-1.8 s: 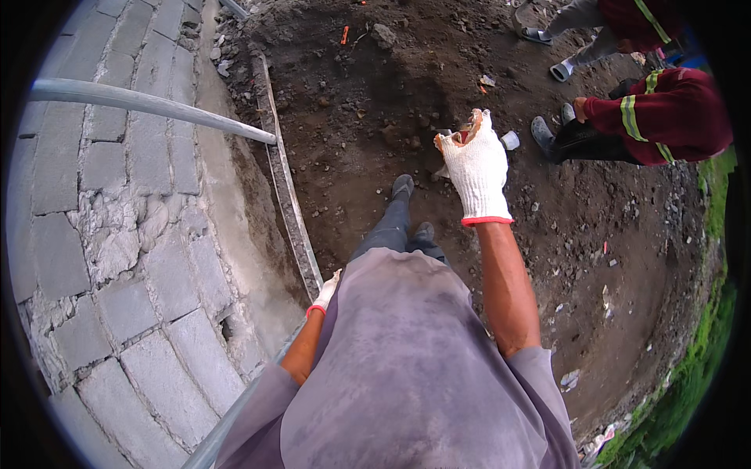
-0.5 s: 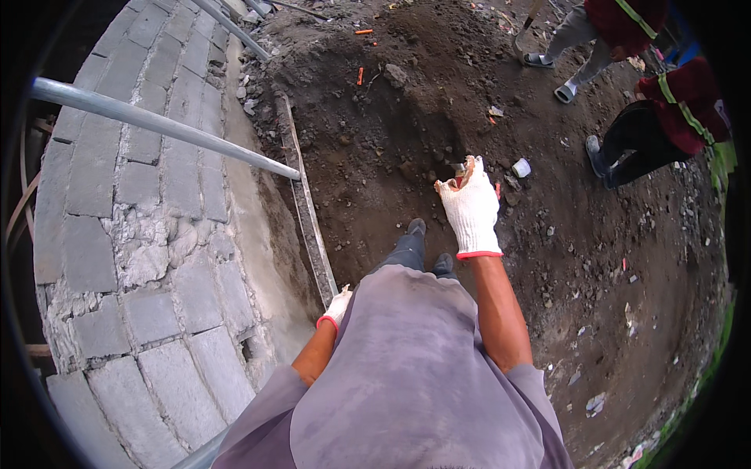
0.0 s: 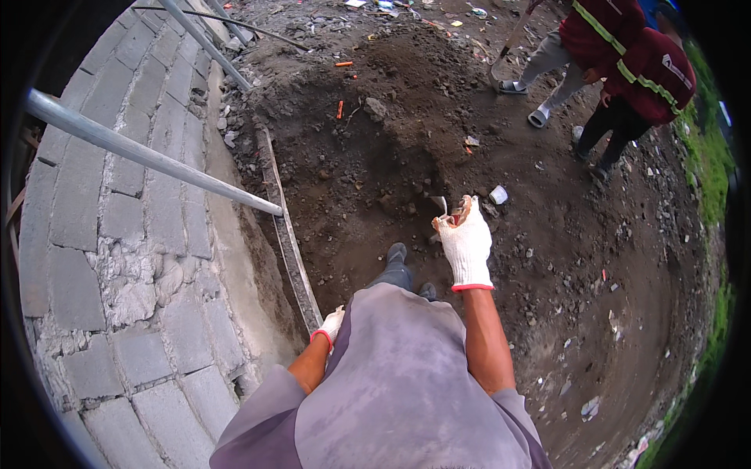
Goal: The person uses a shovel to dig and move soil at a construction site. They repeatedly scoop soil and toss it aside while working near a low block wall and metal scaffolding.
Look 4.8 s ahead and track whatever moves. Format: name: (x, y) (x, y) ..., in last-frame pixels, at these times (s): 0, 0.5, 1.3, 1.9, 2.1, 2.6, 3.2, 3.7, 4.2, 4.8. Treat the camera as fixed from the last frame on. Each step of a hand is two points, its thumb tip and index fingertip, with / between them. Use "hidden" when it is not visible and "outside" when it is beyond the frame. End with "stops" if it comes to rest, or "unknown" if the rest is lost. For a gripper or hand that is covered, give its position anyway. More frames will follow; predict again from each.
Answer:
gold-handled metal shovel: (449, 217) (415, 167) (424, 237) (409, 282) (418, 300) (424, 335) (413, 288) (406, 320) (422, 286) (436, 191)
left hand: (342, 306)/(351, 316) (327, 259)/(328, 269) (420, 206)/(431, 225) (421, 239)/(417, 239) (432, 276)/(430, 275) (442, 327)/(440, 326) (432, 275)/(430, 273) (422, 315)/(421, 313) (436, 277)/(434, 275) (454, 138)/(452, 139)
right hand: (440, 220)/(470, 198) (421, 168)/(446, 152) (396, 247)/(447, 233) (368, 391)/(374, 402) (352, 399)/(351, 410) (345, 414)/(341, 414) (341, 381)/(338, 395) (335, 403)/(332, 410) (374, 390)/(375, 405) (394, 269)/(402, 282)

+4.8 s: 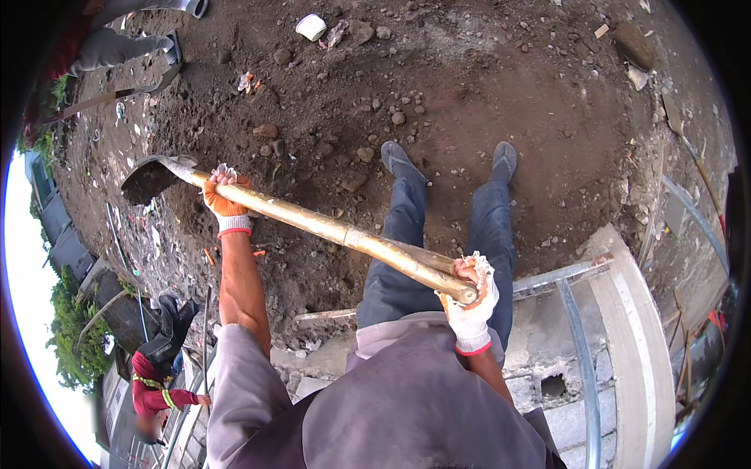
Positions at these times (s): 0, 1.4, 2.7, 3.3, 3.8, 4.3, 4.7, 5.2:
gold-handled metal shovel: (293, 216) (303, 218) (449, 212) (263, 253) (521, 228) (475, 224) (440, 243) (295, 278)
left hand: (213, 179)/(215, 178) (237, 181)/(241, 182) (438, 183)/(433, 182) (205, 215)/(209, 214) (509, 204)/(507, 207) (455, 199)/(453, 201) (421, 217)/(419, 218) (228, 239)/(230, 243)
right hand: (438, 288)/(461, 273) (441, 287)/(465, 266) (564, 322)/(570, 325) (410, 327)/(429, 317) (628, 337)/(636, 334) (598, 301)/(598, 301) (558, 321)/(569, 317) (412, 312)/(431, 292)

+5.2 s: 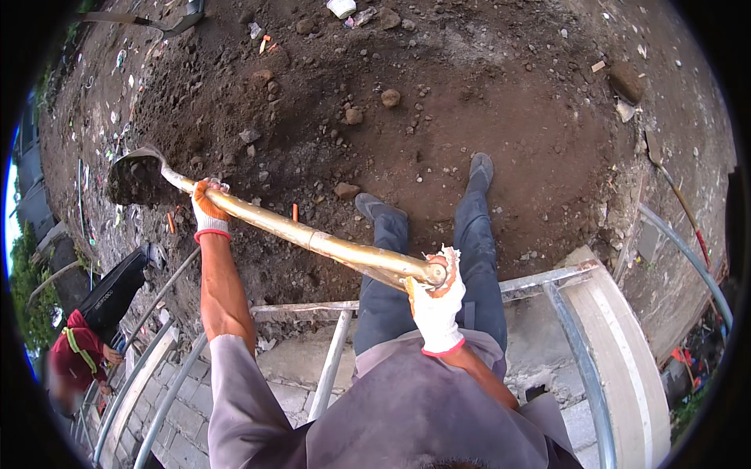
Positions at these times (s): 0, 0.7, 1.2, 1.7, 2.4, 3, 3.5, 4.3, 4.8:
gold-handled metal shovel: (279, 225) (518, 229) (440, 214) (391, 248) (476, 217) (518, 176) (508, 215) (480, 212) (439, 201)
left hand: (206, 179)/(207, 185) (504, 210)/(501, 212) (415, 194)/(413, 196) (368, 226)/(367, 228) (459, 195)/(456, 199) (506, 154)/(501, 155) (503, 191)/(499, 192) (472, 188)/(466, 186) (428, 177)/(423, 178)
right hand: (417, 278)/(444, 251) (644, 297)/(653, 295) (568, 245)/(581, 236) (541, 285)/(558, 275) (608, 296)/(625, 287) (631, 277)/(634, 281) (609, 351)/(617, 351) (591, 330)/(592, 330) (572, 297)/(589, 295)

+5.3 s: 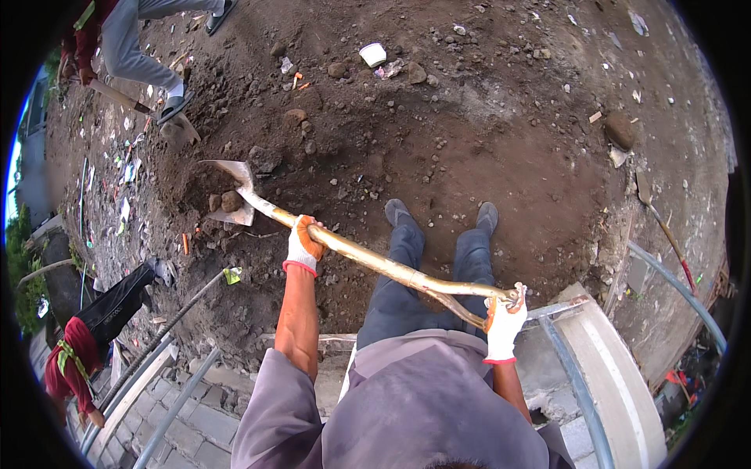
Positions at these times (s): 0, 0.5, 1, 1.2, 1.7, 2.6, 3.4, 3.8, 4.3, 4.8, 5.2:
gold-handled metal shovel: (352, 252) (433, 248) (449, 168) (507, 173) (526, 153) (472, 135) (481, 175) (412, 143) (567, 202) (528, 193) (450, 170)
left hand: (309, 218)/(308, 221) (419, 225)/(411, 225) (394, 142)/(391, 147) (497, 152)/(493, 154) (519, 131)/(514, 132) (448, 109)/(445, 113) (473, 154)/(469, 154) (366, 116)/(364, 121) (560, 178)/(555, 177) (522, 171)/(516, 170) (426, 146)/(421, 150)
right hand: (496, 300)/(514, 284) (575, 311)/(589, 308) (579, 235)/(590, 221) (617, 282)/(625, 283) (644, 278)/(635, 281) (596, 245)/(614, 244) (599, 285)/(613, 284) (542, 230)/(569, 218) (648, 334)/(653, 340) (618, 320)/(627, 322) (575, 271)/(592, 270)

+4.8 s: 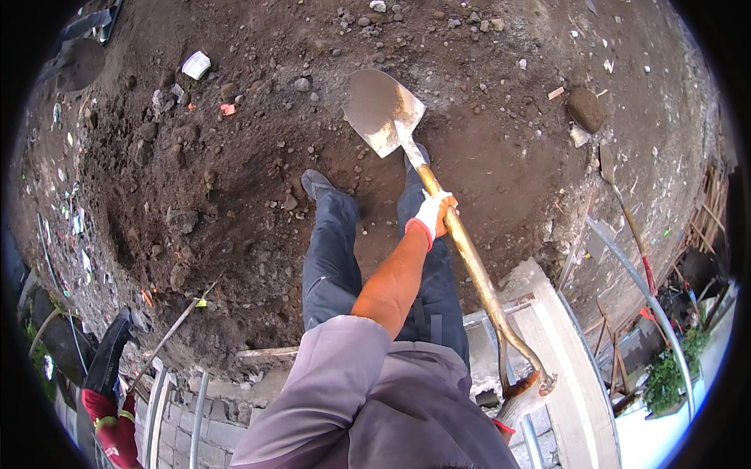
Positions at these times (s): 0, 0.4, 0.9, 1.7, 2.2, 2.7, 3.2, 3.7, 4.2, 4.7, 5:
gold-handled metal shovel: (458, 234) (358, 240) (508, 201) (362, 168) (355, 214) (492, 199) (389, 203) (294, 207) (463, 182) (549, 172) (528, 161)
left hand: (453, 201)/(446, 197) (332, 199)/(328, 202) (508, 165)/(503, 160) (343, 135)/(337, 135) (315, 173)/(310, 178) (493, 174)/(486, 169) (376, 168)/(369, 166) (248, 164)/(250, 167) (448, 145)/(442, 145) (553, 149)/(549, 144) (532, 135)/(527, 129)
right hand: (541, 373)/(552, 371) (499, 331)/(522, 321) (540, 355)/(536, 360) (493, 289)/(515, 282) (490, 308)/(517, 297) (543, 348)/(554, 349) (499, 314)/(518, 309) (426, 312)/(452, 298) (535, 311)/(547, 305) (549, 299)/(552, 304) (554, 287)/(557, 290)

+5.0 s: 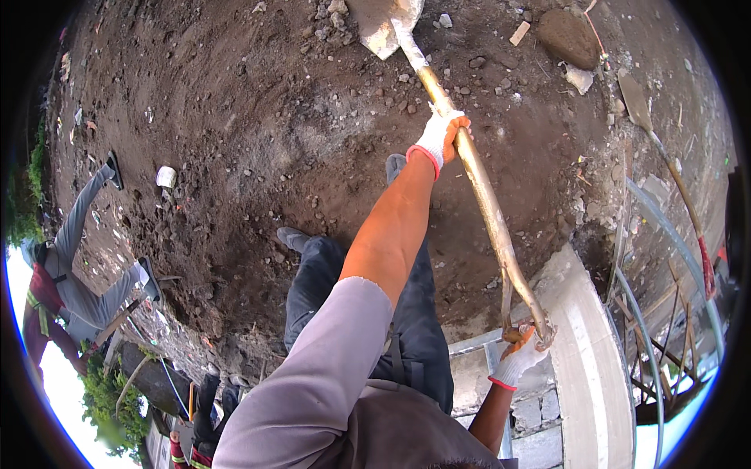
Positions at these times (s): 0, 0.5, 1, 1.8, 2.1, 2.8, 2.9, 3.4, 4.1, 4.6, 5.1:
gold-handled metal shovel: (472, 164) (497, 159) (349, 214) (458, 246) (488, 229) (314, 279) (341, 269) (382, 266) (244, 295) (321, 297) (401, 294)
left hand: (469, 122)/(461, 116) (484, 100)/(474, 92) (339, 176)/(333, 173) (453, 215)/(449, 210) (491, 200)/(484, 192) (299, 243)/(298, 245) (329, 241)/(326, 241) (365, 243)/(362, 243) (222, 265)/(226, 267) (302, 275)/(302, 276) (391, 272)/(389, 272)
right hand: (538, 328)/(551, 325) (579, 343)/(573, 347) (474, 344)/(504, 333) (534, 404)/(548, 400) (548, 396)/(556, 396) (449, 367)/(487, 350) (494, 373)/(528, 361) (529, 375)/(543, 365) (351, 371)/(363, 368) (468, 369)/(489, 359) (523, 387)/(524, 388)

